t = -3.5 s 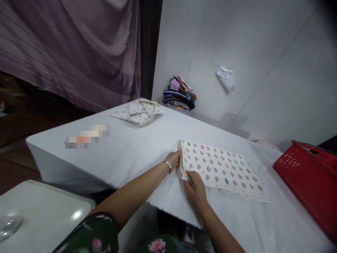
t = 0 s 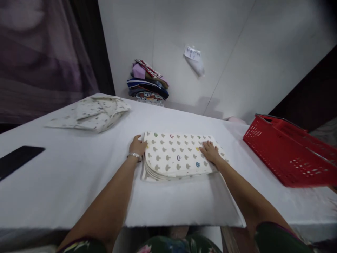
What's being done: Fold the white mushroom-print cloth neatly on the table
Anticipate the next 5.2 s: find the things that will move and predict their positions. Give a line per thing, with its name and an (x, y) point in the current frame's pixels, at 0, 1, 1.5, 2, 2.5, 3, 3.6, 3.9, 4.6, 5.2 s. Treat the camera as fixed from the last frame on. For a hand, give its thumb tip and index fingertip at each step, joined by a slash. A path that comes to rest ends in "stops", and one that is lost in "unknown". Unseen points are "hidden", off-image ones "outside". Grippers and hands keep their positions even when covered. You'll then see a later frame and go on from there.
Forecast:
white mushroom-print cloth: (182, 155) (189, 156) (185, 154) (183, 156) (181, 156) (181, 154) (184, 155) (189, 157) stops
left hand: (145, 143)/(140, 136) (145, 145)/(141, 138) (145, 143)/(140, 137) (144, 142)/(140, 137) (144, 142)/(140, 137) (145, 143)/(141, 137) (147, 142)/(143, 139) (152, 157)/(153, 155) (161, 182)/(162, 178) (160, 182)/(161, 178)
right hand: (200, 149)/(202, 144) (148, 198)/(147, 173) (160, 143)/(165, 136) (167, 137)/(172, 131) (180, 137)/(186, 132) (202, 149)/(204, 144) (225, 166)/(223, 161) (196, 174)/(192, 169) (184, 179)/(180, 176) (184, 180)/(179, 175)

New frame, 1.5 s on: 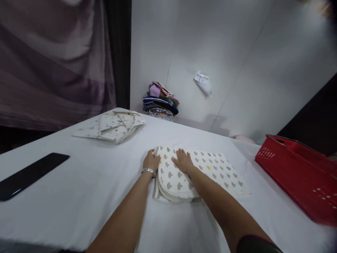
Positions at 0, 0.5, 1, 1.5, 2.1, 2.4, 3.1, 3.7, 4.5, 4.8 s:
white mushroom-print cloth: (198, 171) (196, 172) (194, 172) (193, 171) (197, 171) (204, 174) (205, 176) stops
left hand: (159, 156)/(154, 150) (158, 155)/(154, 150) (158, 156)/(154, 150) (159, 156)/(154, 149) (161, 155)/(157, 152) (168, 171)/(168, 169) (177, 200)/(177, 196) (175, 200)/(176, 196) (175, 196)/(174, 197) (174, 194)/(173, 196)
right hand: (174, 157)/(177, 150) (180, 152)/(184, 145) (192, 152)/(197, 148) (214, 166)/(216, 161) (243, 188)/(239, 182) (213, 194)/(208, 188) (200, 199)/(196, 195) (200, 200)/(194, 194) (201, 198)/(195, 195) (202, 196)/(196, 194)

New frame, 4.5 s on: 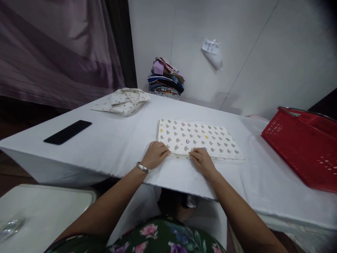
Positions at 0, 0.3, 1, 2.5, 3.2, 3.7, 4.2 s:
right hand: (192, 156)/(187, 154) (193, 154)/(188, 153) (193, 157)/(188, 156) (188, 155)/(185, 155) (187, 158)/(184, 154) (225, 148)/(221, 145) (234, 153)/(242, 157)

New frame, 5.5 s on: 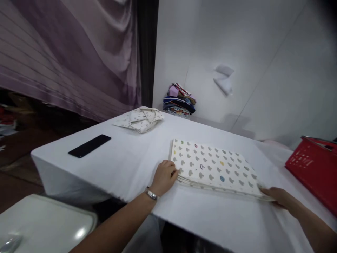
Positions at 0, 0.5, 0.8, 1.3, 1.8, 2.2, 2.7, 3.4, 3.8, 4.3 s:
white mushroom-print cloth: (213, 167) (215, 169) (214, 168) (213, 166) (208, 162) (208, 162) (208, 162) (208, 162) (205, 167) (211, 165)
left hand: (179, 170)/(177, 174) (181, 160)/(181, 162) (186, 150)/(181, 143) (186, 151)/(181, 143) (187, 164)/(184, 155) (186, 165)/(184, 156) (192, 150)/(187, 143) (190, 150)/(185, 142) (187, 144)/(183, 139) (182, 139)/(177, 139)

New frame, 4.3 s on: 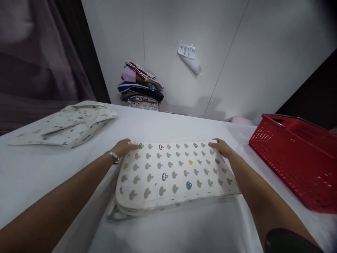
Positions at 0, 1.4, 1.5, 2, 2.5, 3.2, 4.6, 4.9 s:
white mushroom-print cloth: (176, 173) (180, 161) (180, 161) (182, 165) stops
left hand: (140, 145)/(134, 145) (124, 160)/(128, 157) (119, 168)/(123, 167) (124, 185)/(123, 189) (131, 184)/(127, 192) (128, 185)/(127, 189) stops
right hand: (208, 144)/(210, 141) (200, 156)/(199, 151) (190, 160)/(188, 156) (131, 188)/(133, 189) (134, 182)/(134, 185) (137, 182)/(134, 184) (135, 187)/(129, 185) (132, 193)/(129, 186)

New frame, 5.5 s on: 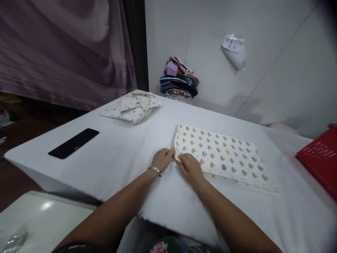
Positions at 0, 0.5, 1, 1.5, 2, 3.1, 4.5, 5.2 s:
white mushroom-print cloth: (219, 155) (219, 155) (219, 156) (220, 156) (215, 152) (212, 150) stops
left hand: (173, 149)/(171, 159) (172, 155)/(168, 159) (171, 157)/(170, 158) (178, 155)/(172, 151) (172, 155)/(171, 146) (174, 153)/(173, 150) stops
right hand: (180, 163)/(177, 159) (179, 163)/(176, 159) (179, 162)/(177, 158) (178, 163)/(175, 160) (177, 165)/(175, 162) (288, 192)/(283, 189) (269, 179)/(277, 185) (267, 182)/(273, 189)

